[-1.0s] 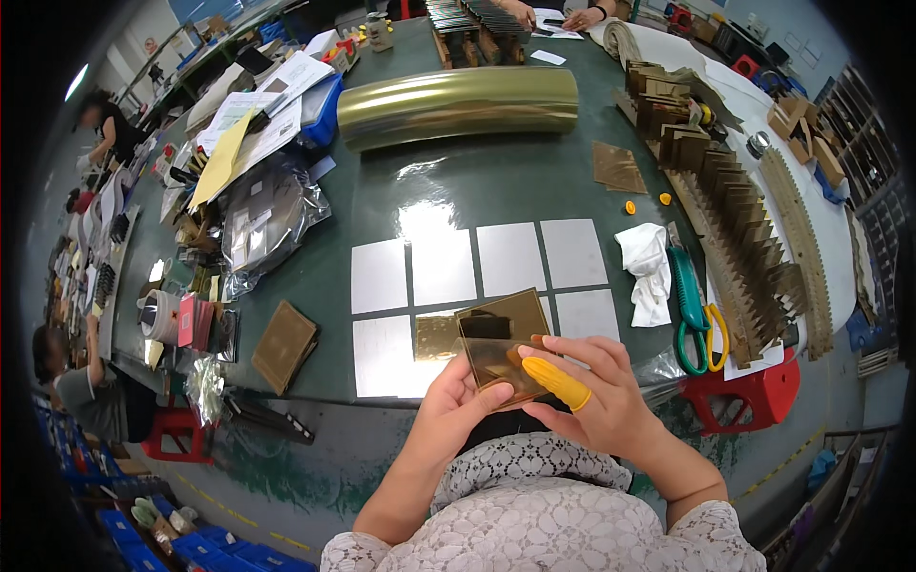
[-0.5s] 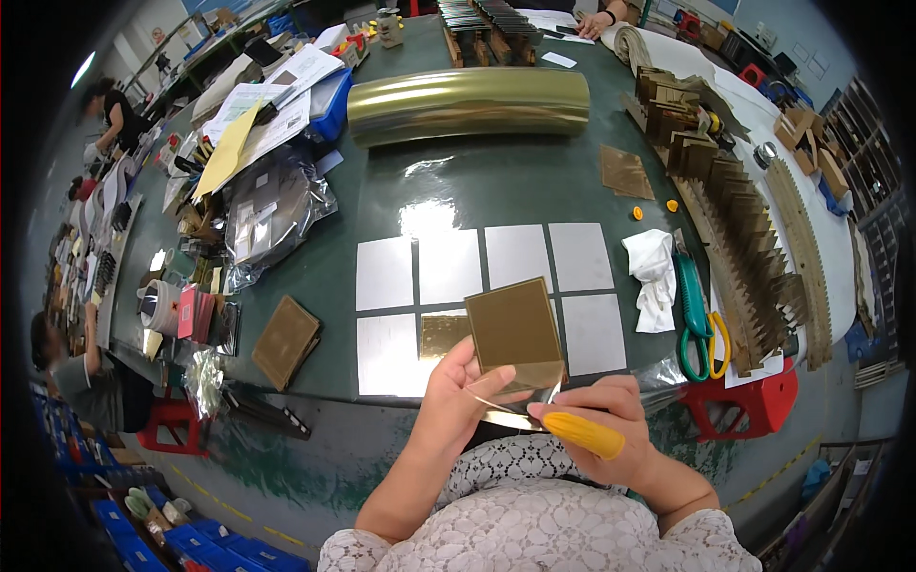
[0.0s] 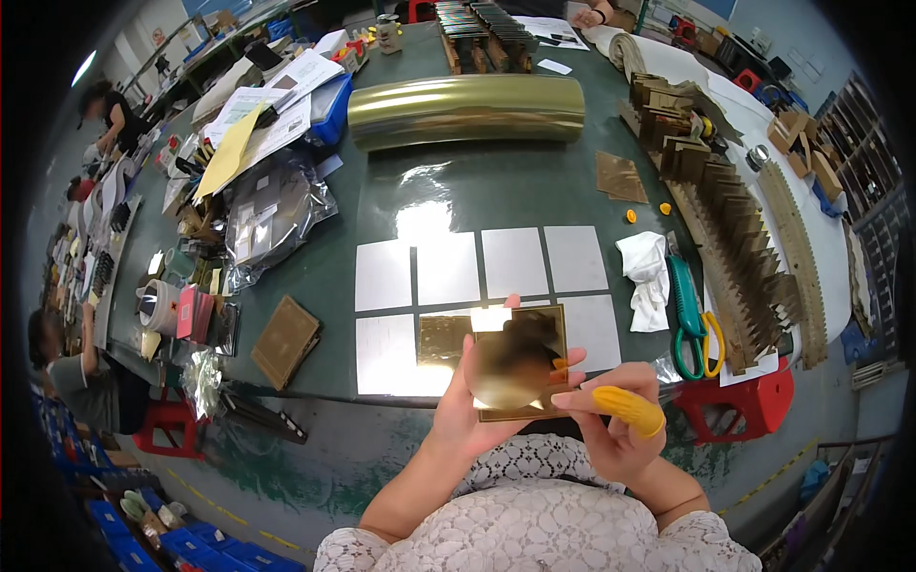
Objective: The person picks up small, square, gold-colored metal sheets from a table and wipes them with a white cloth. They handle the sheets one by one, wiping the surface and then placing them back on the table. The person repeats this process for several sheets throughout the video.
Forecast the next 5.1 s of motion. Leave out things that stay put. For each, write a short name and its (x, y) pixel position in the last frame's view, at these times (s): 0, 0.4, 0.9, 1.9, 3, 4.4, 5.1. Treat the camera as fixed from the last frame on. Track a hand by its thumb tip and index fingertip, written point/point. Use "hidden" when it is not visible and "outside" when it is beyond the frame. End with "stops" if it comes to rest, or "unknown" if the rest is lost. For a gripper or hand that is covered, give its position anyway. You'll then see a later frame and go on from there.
square gold mirror sheet: (520, 362) (471, 295) (534, 341) (519, 349) (539, 388) (532, 359) (532, 363)
clear protective film: (551, 410) (632, 409) (658, 376) (664, 359) stops
white wadded wiping cloth: (648, 302) (648, 302) (648, 302) (666, 278) (550, 346) (657, 288) (623, 300)
left hand: (460, 331)/(516, 299) (420, 281)/(456, 244) (485, 303)/(541, 275) (468, 316)/(546, 315) (507, 342)/(567, 344) (483, 321)/(560, 325) (487, 323)/(562, 329)
right hand: (564, 411)/(566, 395) (637, 447)/(646, 429) (663, 375)/(680, 357) (671, 295)/(686, 263) (572, 372)/(574, 352) (659, 290)/(670, 274) (637, 312)/(645, 293)

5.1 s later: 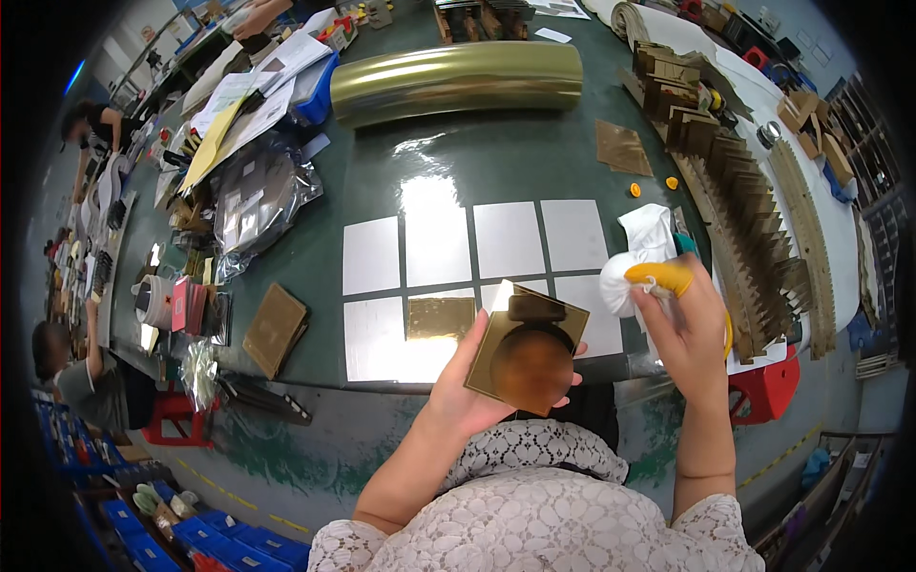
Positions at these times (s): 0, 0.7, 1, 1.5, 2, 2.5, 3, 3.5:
square gold mirror sheet: (525, 349) (534, 368) (534, 362) (531, 360) (516, 339) (521, 331) (515, 331) (566, 344)
white wadded wiping cloth: (624, 283) (541, 334) (563, 319) (611, 288) (662, 280) stops
left hand: (476, 306)/(558, 312) (498, 320)/(559, 320) (495, 320)/(561, 327) (487, 316)/(560, 328) (462, 302)/(546, 302) (464, 296)/(547, 291) (457, 298)/(538, 293) (537, 365)/(536, 288)
right hand: (639, 297)/(648, 277) (562, 357)/(562, 337) (581, 338)/(585, 318) (623, 301)/(638, 289) (674, 282)/(684, 269) (601, 354)/(641, 273) (547, 403)/(588, 279) (547, 413)/(582, 281)

